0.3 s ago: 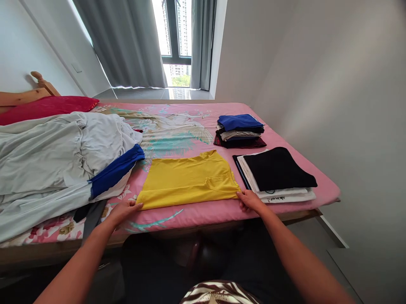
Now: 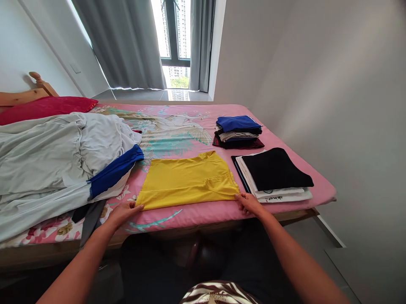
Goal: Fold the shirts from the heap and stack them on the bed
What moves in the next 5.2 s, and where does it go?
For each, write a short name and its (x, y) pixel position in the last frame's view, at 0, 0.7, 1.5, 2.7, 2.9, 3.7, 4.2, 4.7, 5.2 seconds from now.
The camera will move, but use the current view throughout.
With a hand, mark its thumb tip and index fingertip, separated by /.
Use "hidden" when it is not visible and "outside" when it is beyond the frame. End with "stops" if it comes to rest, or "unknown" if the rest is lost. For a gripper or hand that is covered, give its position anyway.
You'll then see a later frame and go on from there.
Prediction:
right hand: (234, 194)/(238, 200) (236, 196)/(236, 198) (239, 192)/(239, 198) (218, 193)/(220, 184) (218, 194)/(220, 184) (208, 193)/(207, 184) (236, 202)/(226, 192) (238, 197)/(228, 190) (203, 189)/(201, 181)

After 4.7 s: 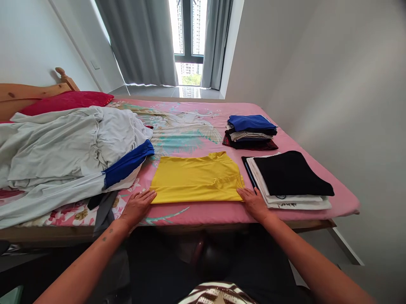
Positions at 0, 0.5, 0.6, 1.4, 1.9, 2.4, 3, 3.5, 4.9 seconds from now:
yellow T-shirt: (196, 178) (197, 180) (197, 180) (197, 183) (194, 185) (195, 185) (195, 186) stops
left hand: (148, 203)/(158, 195) (184, 191)/(188, 183) (182, 189)/(179, 179) (185, 170)/(186, 163) (164, 161)/(164, 157) (164, 161)/(164, 157) (164, 161)/(164, 157) (164, 162)/(164, 158) (153, 183)/(159, 182)
right hand: (247, 199)/(237, 191) (212, 187)/(210, 179) (214, 186)/(213, 178) (211, 167)/(210, 163) (223, 155)/(228, 151) (223, 151)/(222, 152) (225, 150)/(225, 152) (222, 153)/(224, 153) (231, 183)/(229, 183)

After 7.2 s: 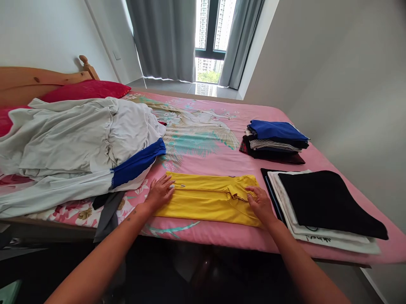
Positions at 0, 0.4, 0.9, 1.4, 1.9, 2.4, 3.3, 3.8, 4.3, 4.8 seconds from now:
left hand: (173, 189)/(176, 182) (206, 210)/(211, 204) (238, 199)/(240, 192) (241, 194)/(240, 186) (216, 190)/(211, 180) unknown
right hand: (249, 194)/(246, 189) (238, 200)/(235, 192) (241, 187)/(237, 185) (242, 174)/(237, 171) (241, 180)/(239, 175) (242, 180)/(239, 175) (233, 187)/(227, 185) (238, 179)/(235, 174) (254, 216)/(248, 212) (237, 208)/(236, 194)

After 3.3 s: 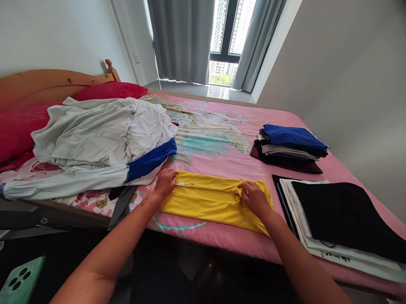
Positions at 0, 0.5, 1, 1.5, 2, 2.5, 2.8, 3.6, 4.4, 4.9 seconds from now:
yellow T-shirt: (213, 200) (215, 200) (218, 197) (220, 195) (219, 194) (225, 196) (222, 194) (217, 196) stops
left hand: (175, 178)/(179, 174) (187, 182)/(187, 173) (230, 196)/(231, 192) (244, 186)/(245, 185) (247, 198)/(249, 192) (254, 174)/(249, 181) (260, 175)/(253, 179) (257, 204)/(262, 196) (257, 203)/(258, 197) (263, 204)/(263, 205)
right hand: (242, 190)/(236, 188) (247, 183)/(244, 178) (263, 222)/(257, 217) (245, 212)/(244, 198) (253, 200)/(247, 189) (261, 203)/(253, 197) (247, 194)/(243, 184) (269, 190)/(268, 181) (268, 182)/(263, 181) (267, 181)/(262, 180)

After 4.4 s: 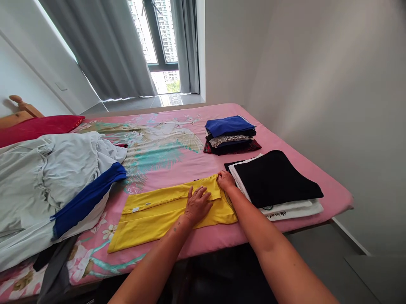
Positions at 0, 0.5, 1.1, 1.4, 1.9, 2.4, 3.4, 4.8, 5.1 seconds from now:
yellow T-shirt: (173, 211) (173, 212) (172, 212) (172, 213) (169, 213) (171, 211) (173, 211) (180, 214) (177, 220)
left hand: (210, 202)/(211, 195) (214, 201)/(216, 201) (199, 191)/(200, 184) (195, 187)/(196, 182) (190, 191)/(188, 182) (198, 194)/(198, 187) (211, 188)/(214, 185) (105, 253)/(114, 236) (116, 256)/(112, 237)
right hand: (220, 176)/(217, 176) (219, 176)/(217, 176) (211, 177)/(208, 175) (204, 179)/(202, 180) (198, 180)/(197, 178) (225, 175)/(222, 171) (224, 178)/(221, 171) (206, 190)/(208, 182) (135, 221)/(134, 212)

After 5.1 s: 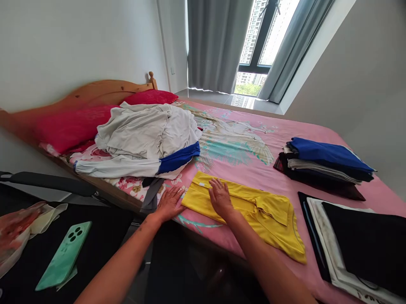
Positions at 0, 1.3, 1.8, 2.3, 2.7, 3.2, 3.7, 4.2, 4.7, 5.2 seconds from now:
yellow T-shirt: (241, 209) (274, 207) (275, 211) (276, 212) (273, 210) (272, 212) (266, 213) (263, 212) (262, 155) (244, 185)
left hand: (185, 204)/(184, 189) (268, 191)/(264, 179) (289, 208)/(284, 197) (288, 213)/(284, 199) (293, 225)/(288, 204) (255, 232)/(260, 215) (249, 228)/(245, 211) (245, 223)/(241, 217) (244, 152)/(243, 150) (221, 197)/(228, 195)

